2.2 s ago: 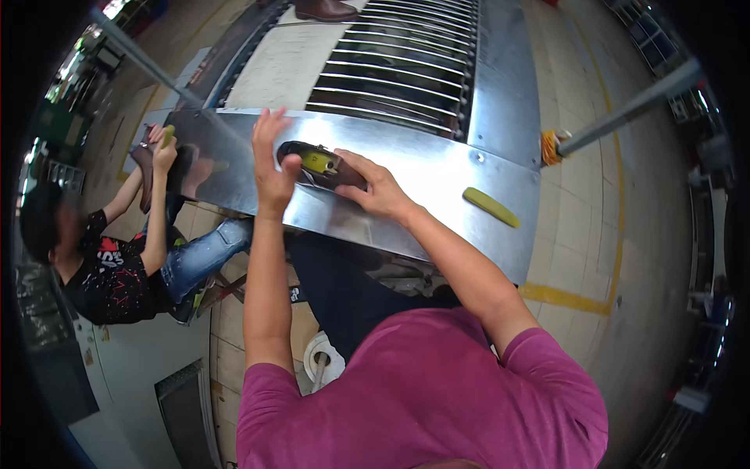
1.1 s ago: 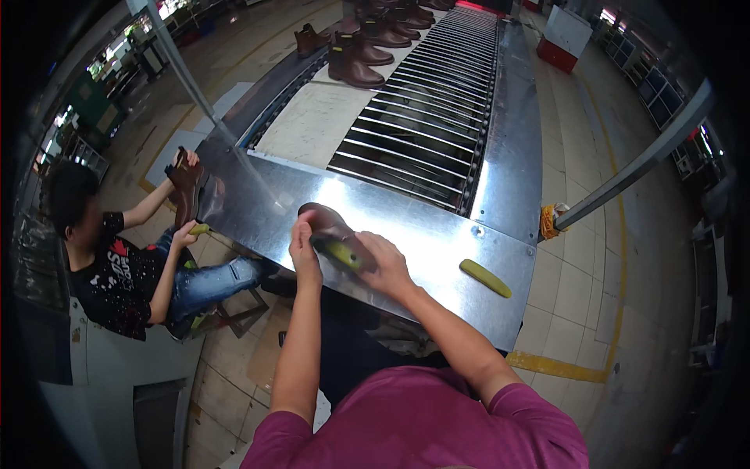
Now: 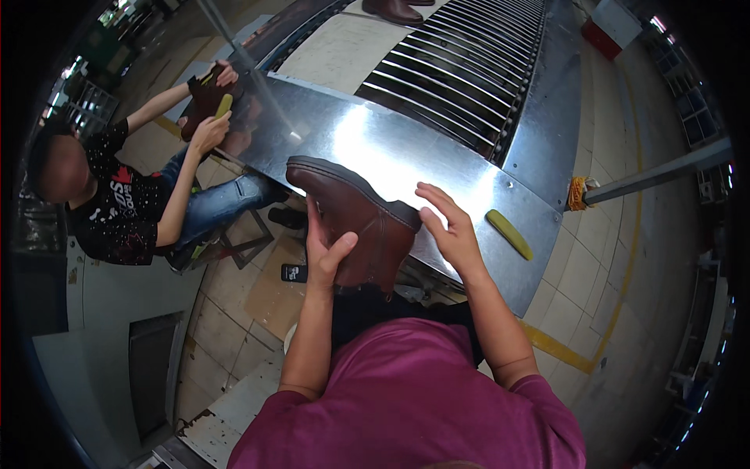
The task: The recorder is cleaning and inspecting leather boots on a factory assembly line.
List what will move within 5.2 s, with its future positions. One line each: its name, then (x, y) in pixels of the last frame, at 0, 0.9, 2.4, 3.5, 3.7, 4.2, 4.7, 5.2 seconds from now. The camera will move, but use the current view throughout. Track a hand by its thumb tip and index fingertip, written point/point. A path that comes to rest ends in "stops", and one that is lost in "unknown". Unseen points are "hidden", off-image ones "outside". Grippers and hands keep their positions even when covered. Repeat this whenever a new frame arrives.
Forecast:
brown leather ankle boot: (357, 220) (387, 204) (357, 243) (366, 245) (378, 243) (390, 232) (395, 242) (402, 239)
olive green stick tool: (509, 234) (509, 234) (453, 190) (406, 162) (439, 163) (485, 178) (470, 167) (452, 155)
left hand: (353, 236)/(317, 186) (334, 228)/(382, 202) (360, 267)/(345, 226) (367, 255)/(360, 229) (364, 256)/(371, 226) (374, 234)/(380, 217) (376, 246)/(388, 229) (388, 245)/(401, 234)
right hand: (420, 214)/(415, 193) (399, 244)/(439, 196) (445, 170)/(441, 174) (405, 154)/(408, 157) (433, 152)/(430, 149) (464, 161)/(453, 163) (443, 163)/(436, 172) (424, 158)/(422, 167)

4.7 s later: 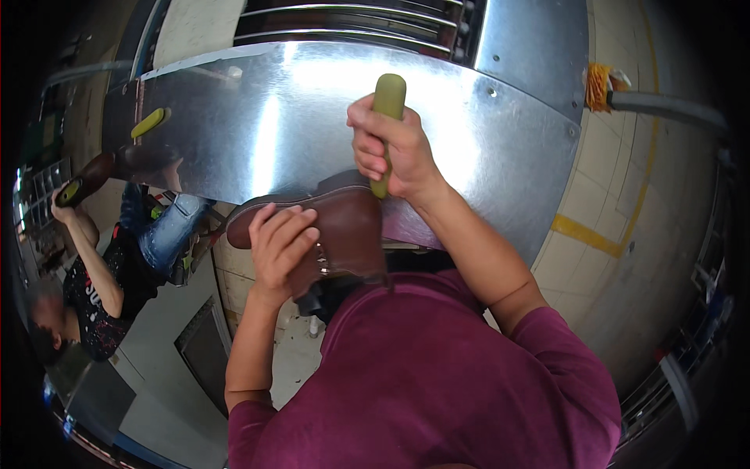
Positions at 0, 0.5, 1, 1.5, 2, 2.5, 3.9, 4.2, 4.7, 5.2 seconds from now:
brown leather ankle boot: (332, 234) (337, 232) (326, 206) (313, 169) (274, 177) (263, 135) (234, 29) (229, 32) (252, 58) (301, 165)
olive green stick tool: (384, 131) (353, 131) (334, 90) (464, 122) (474, 139) stops
left hand: (312, 245)/(314, 228) (325, 242)/(333, 230) (322, 220)/(330, 196) (436, 193)/(313, 166) (323, 204)/(247, 203) (296, 157)/(249, 152) (282, 63)/(226, 40) (273, 61)/(214, 43) (216, 71)/(226, 56) (277, 180)/(263, 120)
right hand: (355, 108)/(352, 121) (316, 120)/(327, 126) (303, 85)/(319, 85) (455, 124)/(471, 102) (455, 127)/(471, 108) (451, 123)/(469, 100) (264, 100)/(279, 9) (256, 98)/(270, 9) (255, 125)/(283, 34) (336, 225)/(316, 120)

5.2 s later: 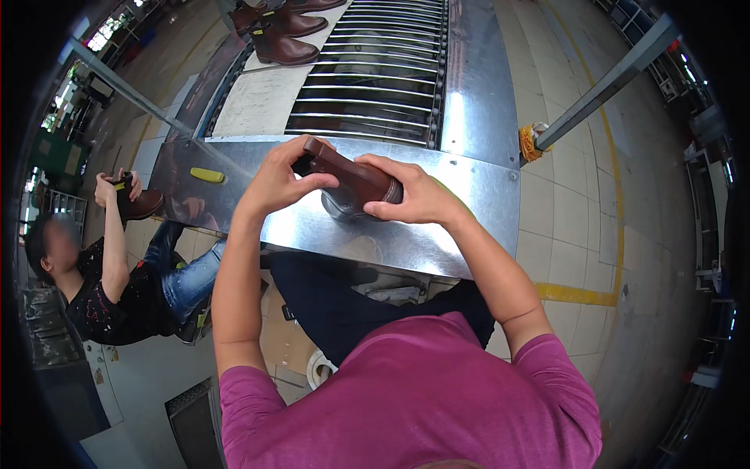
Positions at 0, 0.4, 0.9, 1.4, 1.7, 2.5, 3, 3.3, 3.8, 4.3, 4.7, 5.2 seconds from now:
brown leather ankle boot: (349, 182) (329, 191) (321, 176) (326, 167) (320, 163) (315, 168) (284, 172) (290, 175) (330, 289) (318, 300) (312, 306) (333, 307)
left hand: (335, 189)/(332, 158) (314, 200)/(329, 139) (302, 186)/(307, 157) (308, 180)/(314, 159) (306, 180)/(319, 151) (275, 98)/(315, 140) (230, 116)/(284, 125) (315, 204)/(279, 173) (310, 325)/(314, 271) (305, 314)/(308, 286) (307, 289)/(310, 284) (333, 314)/(319, 311)
right hand: (367, 214)/(358, 162) (346, 219)/(337, 177) (325, 197)/(326, 166) (334, 186)/(336, 175) (325, 188)/(335, 164) (309, 206)/(332, 166) (276, 233)/(306, 157) (305, 235)/(310, 164) (357, 282)/(347, 260) (324, 281)/(322, 275) (321, 272)/(322, 278) (342, 300)/(338, 287)

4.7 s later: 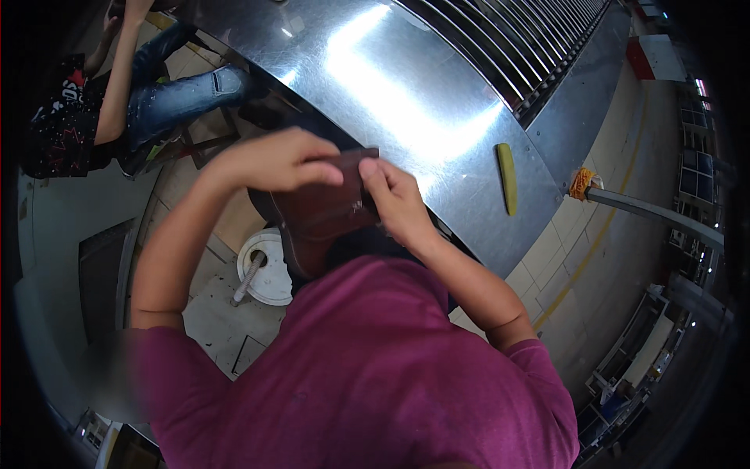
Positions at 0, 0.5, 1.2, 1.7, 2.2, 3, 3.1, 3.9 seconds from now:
brown leather ankle boot: (326, 202) (355, 217) (351, 223) (396, 52) (423, 58) (386, 56) stops
left hand: (343, 181)/(337, 174) (355, 228)/(331, 211) (335, 228)/(327, 169) (407, 103)/(325, 54) (432, 123)/(382, 61) (373, 114)/(342, 71) (373, 114)/(342, 72) (380, 119)/(347, 76)
right hand: (362, 168)/(351, 172) (377, 217)/(370, 195) (384, 259)/(381, 221) (435, 27)/outside (510, 48)/(452, 14) (452, 66)/(403, 24) (454, 66)/(404, 24) unknown

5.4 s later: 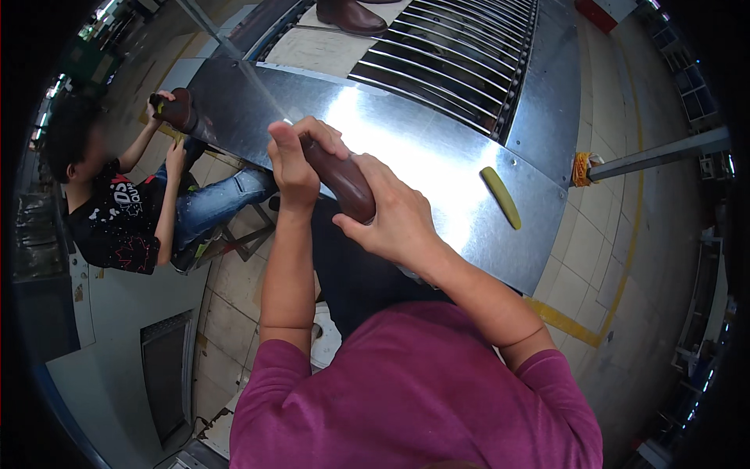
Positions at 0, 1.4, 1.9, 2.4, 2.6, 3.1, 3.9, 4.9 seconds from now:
brown leather ankle boot: (340, 178) (322, 156) (328, 210) outside outside hidden hidden hidden
left hand: (271, 132)/(331, 152) (366, 221)/(313, 190) (314, 216)/(295, 213) outside outside outside (250, 230)/(231, 221) (358, 28)/(315, 27)
right hand: (343, 222)/(360, 154) (316, 203)/(348, 146) (425, 174)/(426, 158) (424, 176)/(426, 160) (424, 180)/(426, 165) (420, 192)/(425, 176) (437, 193)/(440, 175) (476, 209)/(496, 193)

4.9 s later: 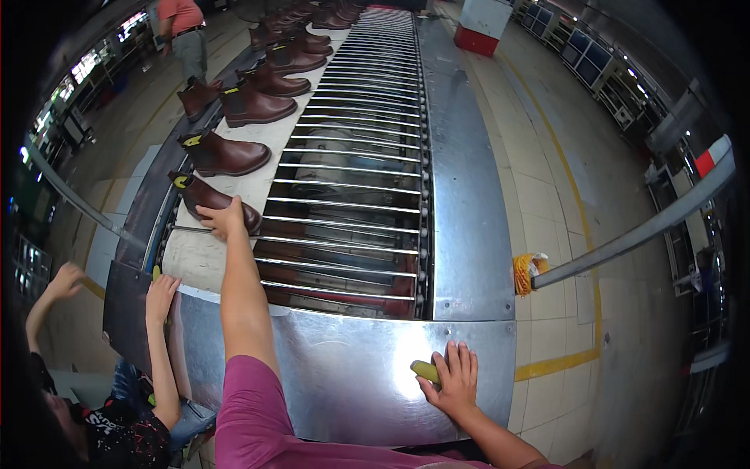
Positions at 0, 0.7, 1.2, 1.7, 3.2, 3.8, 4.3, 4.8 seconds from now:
olive green stick tool: (431, 373) (431, 373) (431, 373) (431, 373) (428, 360) (370, 409) (345, 407) (336, 402)
brown leather ankle boot: (214, 203) (290, 378) (347, 406) (354, 418) (313, 453) (315, 455) stops
left hand: (237, 198)/(195, 210) (249, 374)/(277, 337) (315, 390)/(329, 373) (326, 393)/(338, 377) (315, 464)/(285, 440) (324, 463)/(288, 440) (326, 466)/(293, 442) (331, 466)/(301, 449)
right hand: (422, 379)/(436, 358) (412, 364)/(427, 340) (412, 362)/(426, 339) (419, 360)/(434, 339) (418, 359)/(433, 339) (355, 372)/(347, 380) (325, 389)/(330, 393) (326, 369)/(328, 380)

